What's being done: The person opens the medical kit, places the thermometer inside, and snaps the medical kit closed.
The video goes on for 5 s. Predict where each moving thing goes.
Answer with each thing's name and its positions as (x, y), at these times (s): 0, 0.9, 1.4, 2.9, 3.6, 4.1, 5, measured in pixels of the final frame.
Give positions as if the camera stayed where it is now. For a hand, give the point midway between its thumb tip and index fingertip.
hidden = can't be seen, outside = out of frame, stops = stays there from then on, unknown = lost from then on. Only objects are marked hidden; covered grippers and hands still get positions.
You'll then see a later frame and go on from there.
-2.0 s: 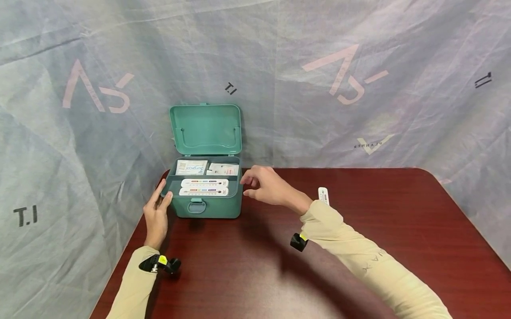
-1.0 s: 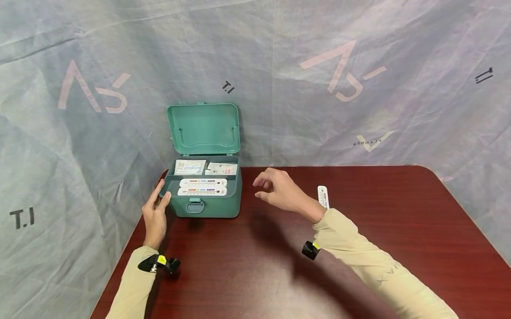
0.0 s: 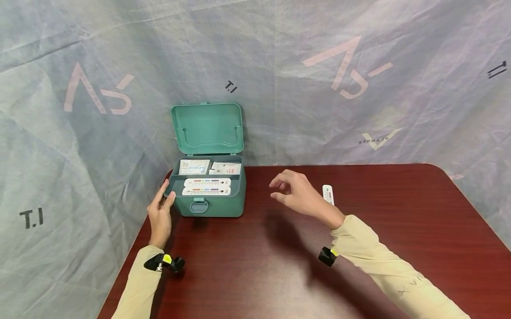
white thermometer in case: (329, 199) (329, 199) (329, 199) (329, 199) (329, 199) (329, 199) (321, 206)
right hand: (272, 192) (281, 195) (287, 196) (309, 198) (319, 200) (326, 205) (331, 215)

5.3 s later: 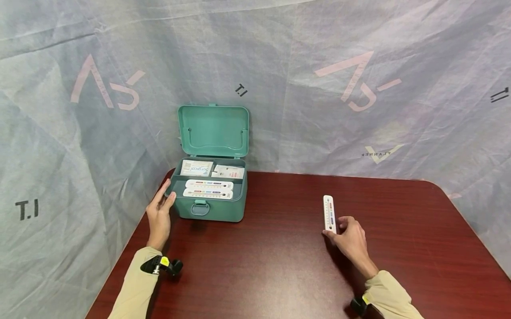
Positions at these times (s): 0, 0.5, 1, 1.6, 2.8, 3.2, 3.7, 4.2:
white thermometer in case: (330, 215) (329, 214) (326, 213) (324, 212) (318, 208) (314, 207) (308, 204) (301, 198)
right hand: (333, 226) (332, 225) (334, 227) (333, 227) (329, 221) (326, 220) (321, 217) (313, 212)

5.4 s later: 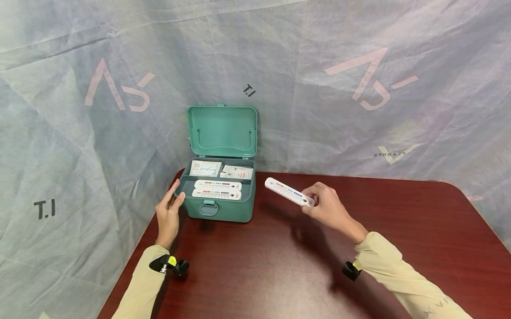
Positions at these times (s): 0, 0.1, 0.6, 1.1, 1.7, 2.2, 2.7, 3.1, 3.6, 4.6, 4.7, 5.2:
white thermometer in case: (289, 192) (287, 192) (283, 193) (277, 190) (270, 187) (265, 186) (261, 185) (257, 184) (250, 183) (239, 183) (238, 184) (231, 182)
right hand: (305, 203) (303, 203) (298, 203) (292, 200) (285, 195) (280, 193) (276, 193) (273, 192) (266, 190) (254, 189) (253, 189) (245, 186)

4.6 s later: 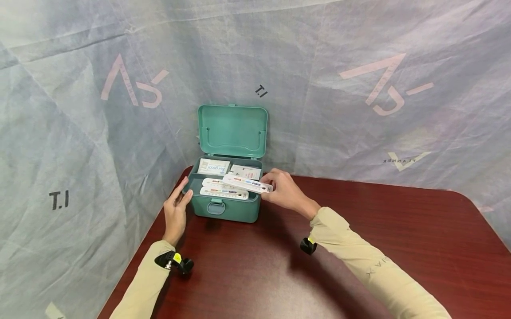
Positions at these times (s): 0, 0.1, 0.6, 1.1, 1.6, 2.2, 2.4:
white thermometer in case: (248, 183) (246, 184) (240, 182) (233, 183) (229, 183) stops
right hand: (262, 190) (261, 190) (253, 186) (247, 186) (243, 186) stops

